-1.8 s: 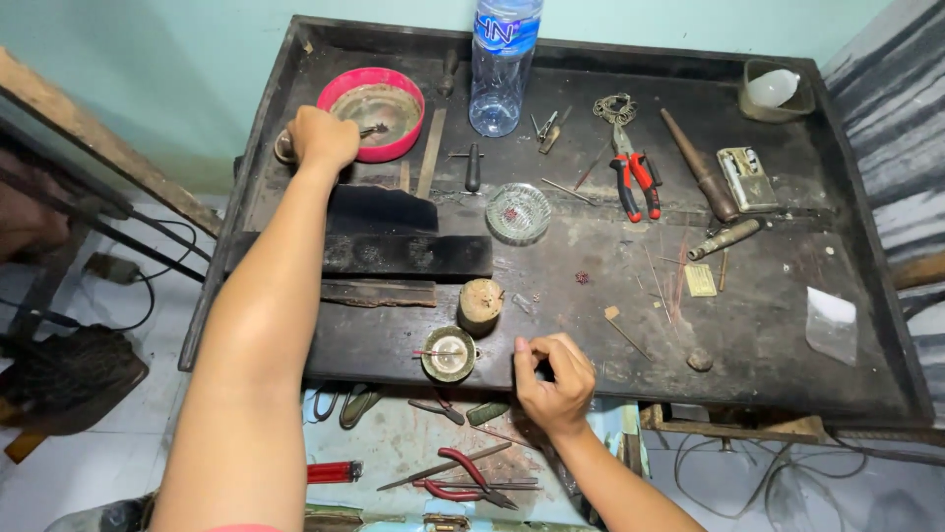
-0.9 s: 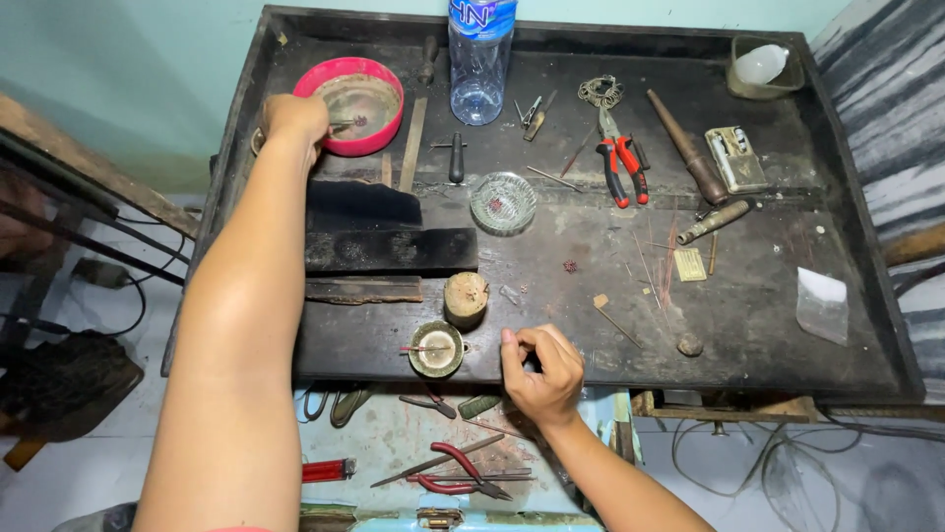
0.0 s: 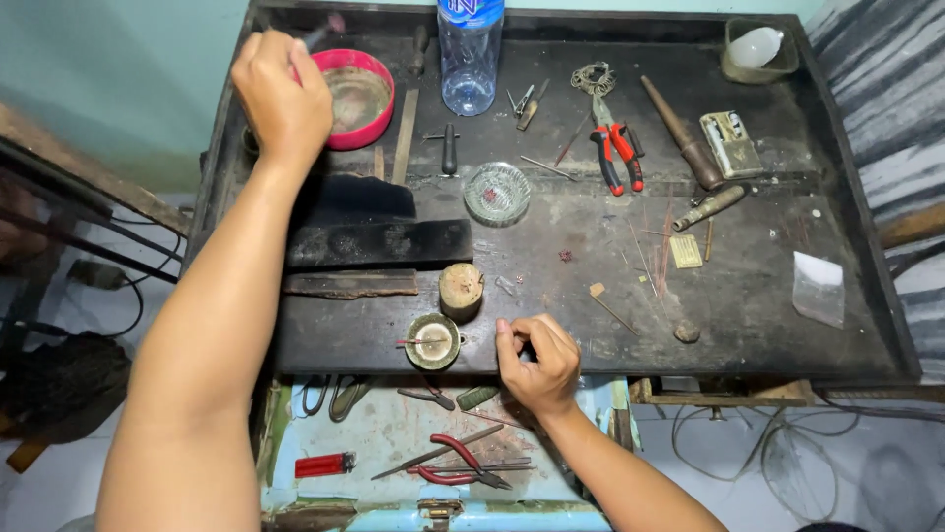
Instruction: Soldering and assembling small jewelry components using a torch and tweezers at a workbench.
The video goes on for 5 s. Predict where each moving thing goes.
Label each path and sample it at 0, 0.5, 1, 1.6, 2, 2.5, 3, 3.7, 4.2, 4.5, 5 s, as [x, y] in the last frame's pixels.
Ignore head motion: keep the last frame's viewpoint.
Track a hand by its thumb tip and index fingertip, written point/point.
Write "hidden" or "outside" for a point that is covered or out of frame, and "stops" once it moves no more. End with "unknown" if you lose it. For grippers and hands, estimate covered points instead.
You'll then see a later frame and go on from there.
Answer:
curved metal tweezers: [312, 40] [309, 87] [363, 183] [444, 326] [441, 336] [365, 319] [335, 338] [317, 334] stops
small reddish jewelry piece: [337, 24] hidden hidden [484, 312] [486, 324] [476, 343] [470, 343] [463, 343] [489, 333] [469, 342] [468, 364]
left hand: [285, 39]/[291, 65] [272, 71]/[276, 90] [271, 110]/[275, 129] [419, 336]/[423, 351] [418, 346]/[423, 358] [347, 315]/[344, 330] [319, 334]/[321, 350] [442, 349]/[444, 346] [469, 336]/[474, 331] [455, 343]/[457, 343] [455, 357]/[455, 359]
right hand: [505, 320]/[512, 340] [506, 319]/[513, 339] [509, 318]/[515, 338] [492, 335]/[513, 308] [488, 328]/[494, 313] [472, 348]/[484, 333] unknown

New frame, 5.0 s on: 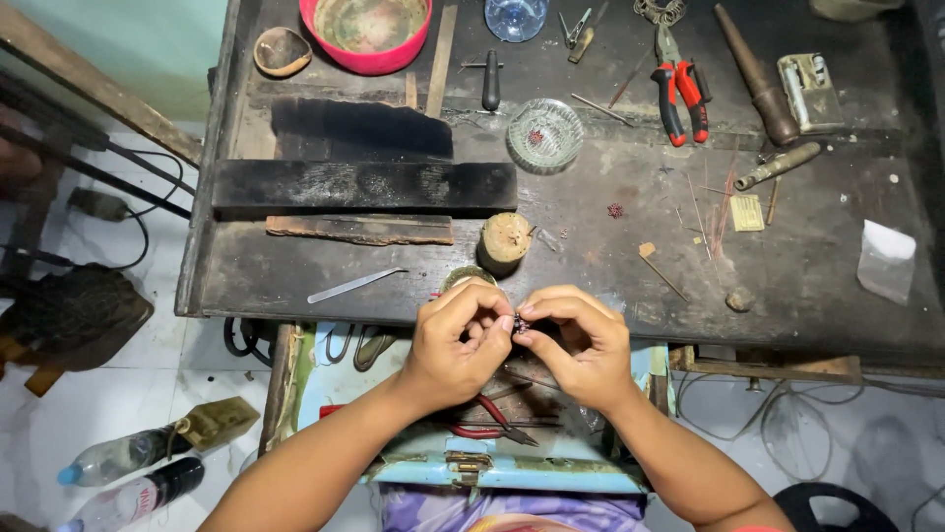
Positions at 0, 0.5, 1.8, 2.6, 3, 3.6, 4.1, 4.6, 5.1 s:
small reddish jewelry piece: [518, 324] [518, 323] [516, 323] [533, 297] [539, 294] [521, 318] [523, 316] [519, 326] [517, 324]
left hand: [505, 315]/[504, 318] [504, 317]/[505, 321] [510, 323]/[510, 327] [493, 298]/[495, 288] [500, 306]/[504, 298] [508, 317]/[513, 317] [507, 322]/[509, 321] [514, 331]/[516, 330] [515, 331]/[515, 331]
right hand: [518, 326]/[528, 316] [526, 318]/[527, 308] [523, 322]/[520, 321] [541, 295]/[538, 295] [542, 293]/[538, 281] [519, 325]/[527, 306] [529, 317]/[528, 308] [522, 327]/[521, 327] [523, 326]/[521, 328]

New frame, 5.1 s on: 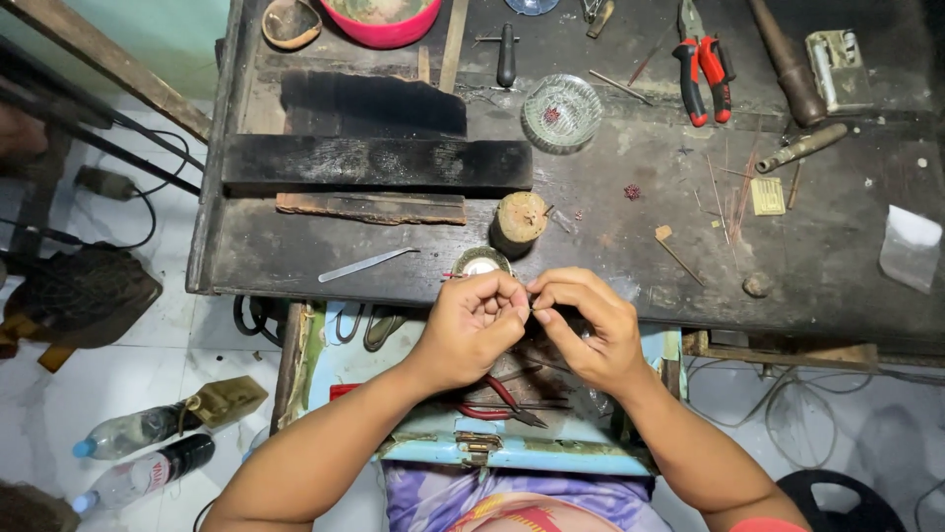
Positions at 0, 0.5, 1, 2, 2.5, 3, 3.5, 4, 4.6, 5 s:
small reddish jewelry piece: [530, 304] [532, 302] [529, 308] [530, 307] [548, 264] [540, 298] [533, 303] [532, 308] stops
left hand: [528, 312]/[528, 312] [526, 311]/[526, 311] [529, 312]/[526, 314] [526, 313]/[527, 313] [509, 286]/[515, 280] [519, 300]/[526, 293] [523, 304]/[523, 304] [519, 306]/[520, 307] [523, 311]/[519, 312] [526, 314]/[520, 318]
right hand: [537, 306]/[535, 308] [541, 298]/[541, 298] [536, 308]/[534, 307] [536, 307]/[535, 303] [558, 264]/[553, 261] [540, 302]/[543, 286] [533, 310]/[539, 298] [531, 312]/[534, 299] [534, 316]/[532, 307] [538, 320]/[536, 312]

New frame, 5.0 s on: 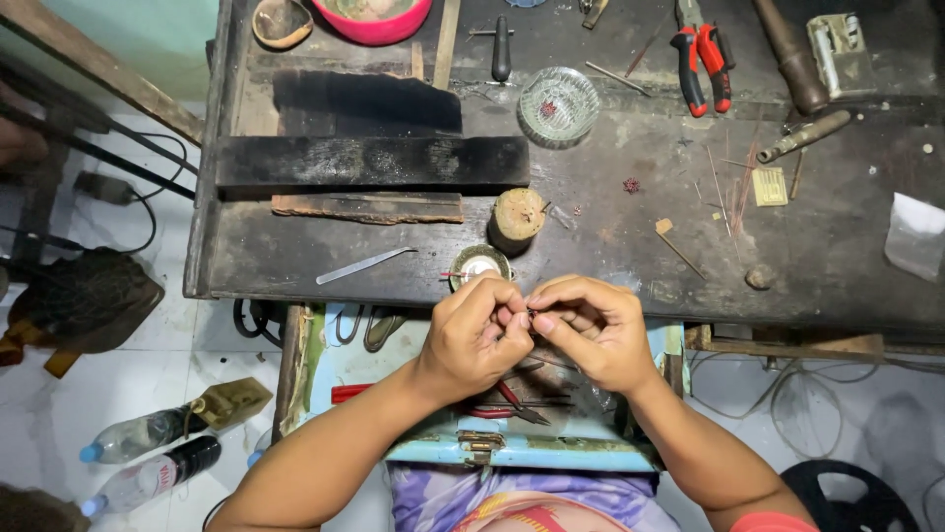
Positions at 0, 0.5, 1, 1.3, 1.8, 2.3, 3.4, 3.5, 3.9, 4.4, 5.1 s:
small reddish jewelry piece: [529, 312] [537, 293] [528, 306] [529, 307] [527, 308] [528, 305] [543, 290] [540, 294] [536, 297] [527, 307] [525, 308]
left hand: [525, 311]/[519, 315] [508, 297]/[508, 301] [521, 308]/[523, 308] [522, 309]/[527, 308] [520, 311]/[526, 312] [518, 309]/[523, 309] [524, 297]/[524, 289] [524, 299]/[526, 291] [521, 301]/[523, 299] [519, 311]/[524, 307] [522, 314]/[526, 308]
right hand: [538, 317]/[536, 308] [546, 296]/[544, 288] [536, 304]/[535, 302] [534, 305]/[534, 304] [532, 306]/[532, 308] [533, 302]/[533, 299] [548, 289]/[547, 277] [540, 300]/[543, 283] [540, 300]/[546, 286] [533, 305]/[529, 302] [533, 307]/[530, 307]

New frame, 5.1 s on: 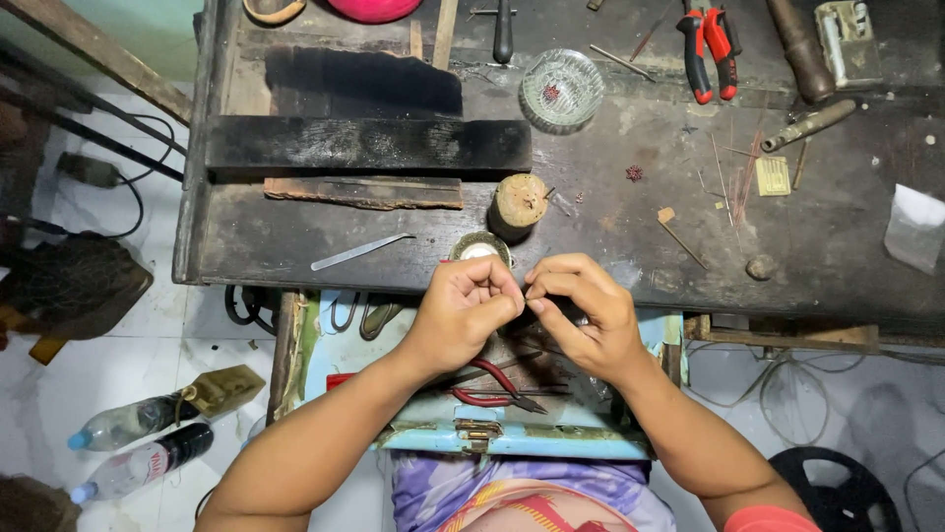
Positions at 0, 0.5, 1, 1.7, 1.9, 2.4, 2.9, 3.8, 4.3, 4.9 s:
small reddish jewelry piece: [526, 297] [542, 283] [555, 269] [540, 288] [543, 286] [543, 286] [597, 220] [591, 253] [590, 253] [581, 250]
thin needle file: [517, 393] [517, 393] [517, 393] [517, 393] [517, 393] [517, 393] [517, 393] hidden hidden [537, 354]
left hand: [522, 303]/[526, 297] [517, 299]/[525, 294] [502, 267]/[510, 257] [532, 289]/[528, 260] [534, 294]/[528, 268] [525, 290]/[516, 277] [545, 360]/[540, 354] [542, 392]/[538, 396] [554, 397]/[548, 403] [548, 323]/[553, 305]
right hand: [534, 296]/[530, 296] [544, 286]/[542, 282] [567, 267]/[561, 265] [549, 295]/[554, 265] [552, 292]/[559, 262] [552, 287]/[556, 270] [605, 230]/[611, 208] [587, 252]/[625, 242] [594, 256]/[642, 233] [577, 253]/[596, 247]

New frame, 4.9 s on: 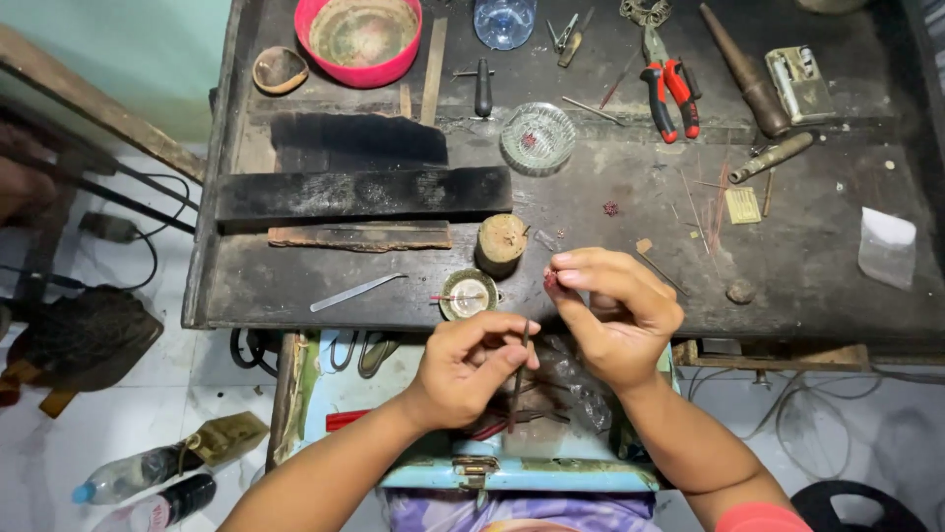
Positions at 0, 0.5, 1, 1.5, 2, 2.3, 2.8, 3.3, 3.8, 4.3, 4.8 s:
small reddish jewelry piece: [552, 278] [549, 285] [524, 295] [516, 299] [512, 299] [509, 303] [510, 307] [509, 306] [515, 297] [513, 303] [507, 307]
thin needle file: [518, 378] [511, 374] [509, 372] [500, 374] [496, 386] [501, 383] [502, 385] stops
left hand: [529, 348]/[533, 331] [525, 343]/[526, 325] [520, 343]/[522, 335] [516, 339]/[516, 330] [512, 333]/[512, 326] [513, 337]/[511, 331] [516, 341]/[510, 336] [515, 339]/[510, 334] [520, 345]/[523, 347] [516, 345]/[516, 339] [514, 335]/[514, 335]
right hand: [548, 281]/[565, 274] [543, 291]/[564, 281] [519, 301]/[540, 291] [517, 306]/[538, 302] [509, 306]/[538, 301] [505, 311]/[527, 310] [506, 313]/[529, 317] [504, 308]/[526, 318] [514, 302]/[567, 281] [510, 310]/[564, 283] [504, 309]/[544, 294]

